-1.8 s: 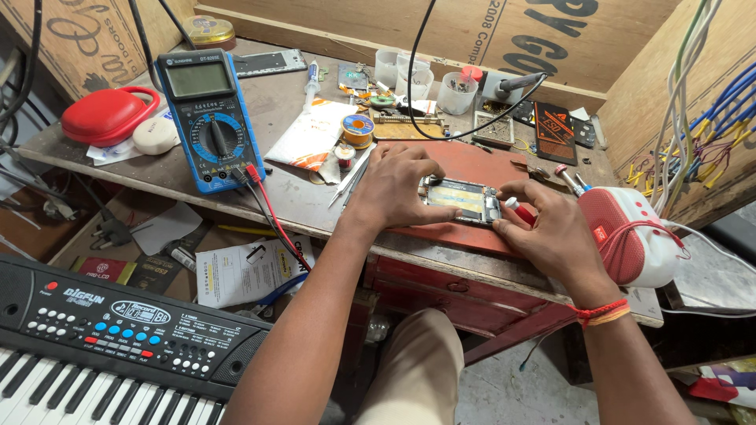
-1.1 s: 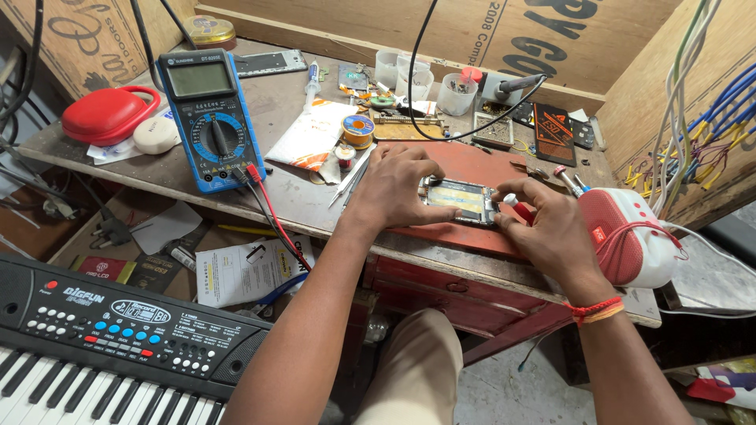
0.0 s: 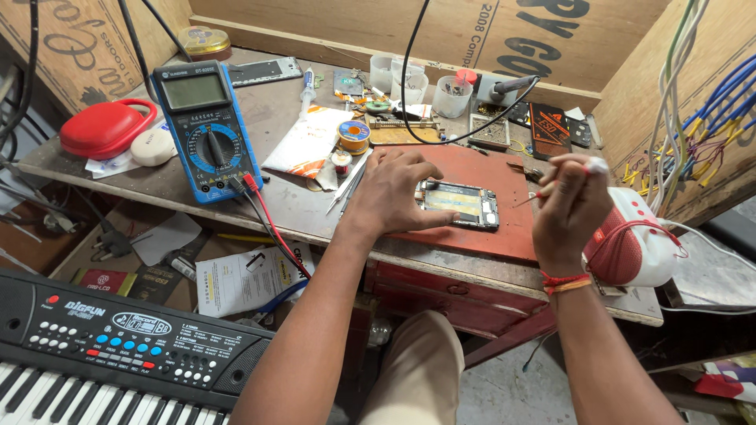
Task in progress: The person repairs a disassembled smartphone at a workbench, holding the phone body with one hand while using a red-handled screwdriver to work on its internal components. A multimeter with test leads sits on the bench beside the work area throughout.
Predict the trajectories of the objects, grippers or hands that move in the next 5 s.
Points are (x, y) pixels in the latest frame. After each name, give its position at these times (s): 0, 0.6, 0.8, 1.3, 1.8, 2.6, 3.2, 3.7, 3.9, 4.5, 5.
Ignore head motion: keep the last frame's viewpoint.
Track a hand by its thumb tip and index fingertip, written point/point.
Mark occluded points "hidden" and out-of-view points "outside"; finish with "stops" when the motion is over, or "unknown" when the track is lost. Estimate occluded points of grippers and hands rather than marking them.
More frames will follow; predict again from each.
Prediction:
red-handled precision screwdriver: (560, 184) (553, 169) (549, 171) (536, 175) (547, 174) (522, 177) (517, 177) stops
left hand: (451, 221)/(438, 181) (477, 245)/(470, 202) (479, 255)/(485, 200) (473, 257)/(481, 206) (473, 258)/(477, 212) (467, 257)/(477, 217) stops
right hand: (576, 159)/(558, 162) (550, 157)/(590, 141) (546, 157)/(580, 145) (537, 165)/(565, 144) (546, 160)/(575, 147) (522, 166)/(548, 147) (510, 170)/(537, 146) (511, 172)/(528, 149) (509, 172)/(526, 148) (502, 177)/(530, 144) (504, 183)/(532, 147)

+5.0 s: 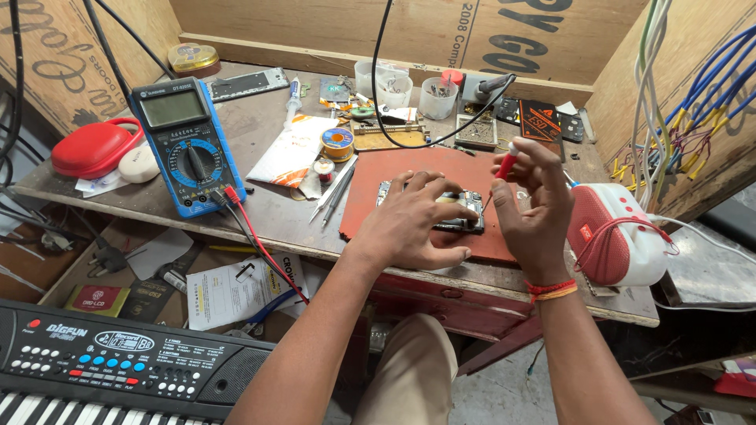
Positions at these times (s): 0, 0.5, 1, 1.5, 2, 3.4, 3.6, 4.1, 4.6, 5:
red-handled precision screwdriver: (500, 177) (502, 179) (500, 179) (500, 180) (504, 181) (506, 177) (519, 171) (502, 172) (502, 171) (494, 173)
right hand: (493, 183)/(518, 146) (489, 181)/(518, 146) (492, 185)/(517, 151) (493, 182)/(517, 149) (491, 177)/(522, 146) (500, 173)/(525, 145) (514, 165)/(546, 144) (492, 172)/(524, 145) (491, 172)/(522, 144) (488, 176)/(511, 143)

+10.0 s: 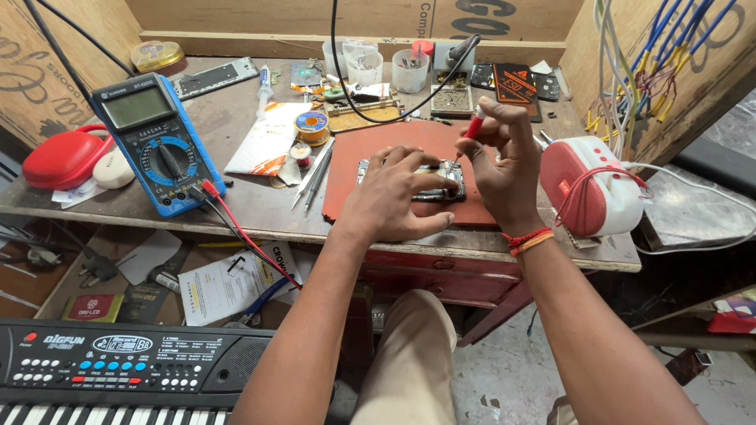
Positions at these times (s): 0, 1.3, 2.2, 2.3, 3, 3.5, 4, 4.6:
red-handled precision screwdriver: (469, 136) (473, 134) (445, 142) (438, 139) (484, 124) (481, 124) (474, 128) (473, 126)
right hand: (458, 138)/(482, 103) (459, 139)/(484, 101) (445, 150)/(441, 116) (446, 150)/(433, 117) (479, 124)/(505, 88) (475, 126)/(501, 85) (466, 128)/(484, 98) (468, 128)/(487, 93)

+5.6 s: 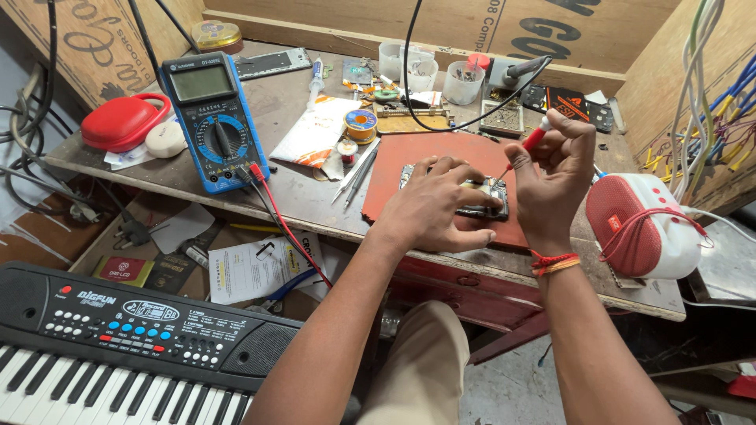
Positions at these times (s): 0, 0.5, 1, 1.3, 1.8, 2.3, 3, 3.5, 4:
red-handled precision screwdriver: (524, 148) (518, 146) (518, 149) (527, 148) (565, 150) (560, 164) (541, 167) (530, 168) (524, 169)
left hand: (487, 238)/(495, 208) (487, 238)/(497, 207) (488, 237)/(497, 208) (487, 239)/(497, 209) (482, 234)/(481, 190) (472, 232)/(478, 194) (470, 233)/(480, 202) stops
right hand: (510, 142)/(543, 120) (512, 148)/(535, 123) (513, 149)/(534, 123) (511, 142)/(550, 118) (558, 151)/(600, 126) (554, 160)/(593, 136) (537, 165)/(571, 136) (527, 170)/(556, 136) (514, 175)/(545, 136)

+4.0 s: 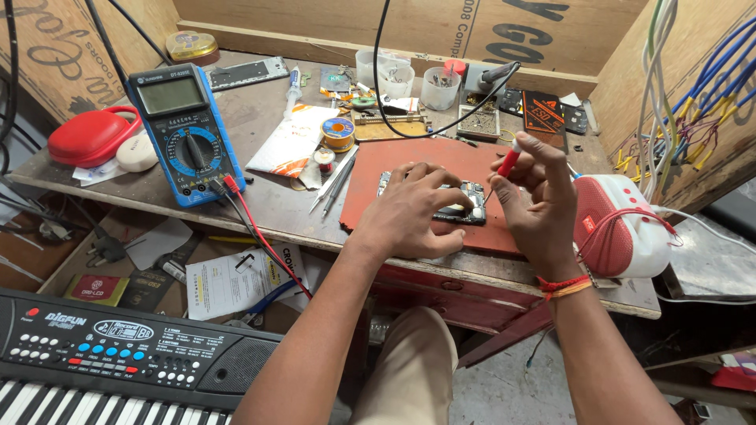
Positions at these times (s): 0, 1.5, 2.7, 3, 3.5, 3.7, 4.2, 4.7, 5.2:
red-handled precision screwdriver: (503, 172) (529, 172) stops
right hand: (494, 179)/(521, 139) (524, 164)/(553, 133) (522, 164)/(550, 132) (523, 163)/(552, 131) (522, 164)/(550, 133) (522, 163)/(551, 132) (525, 164)/(555, 132) (520, 164)/(549, 133) (528, 164)/(558, 134)

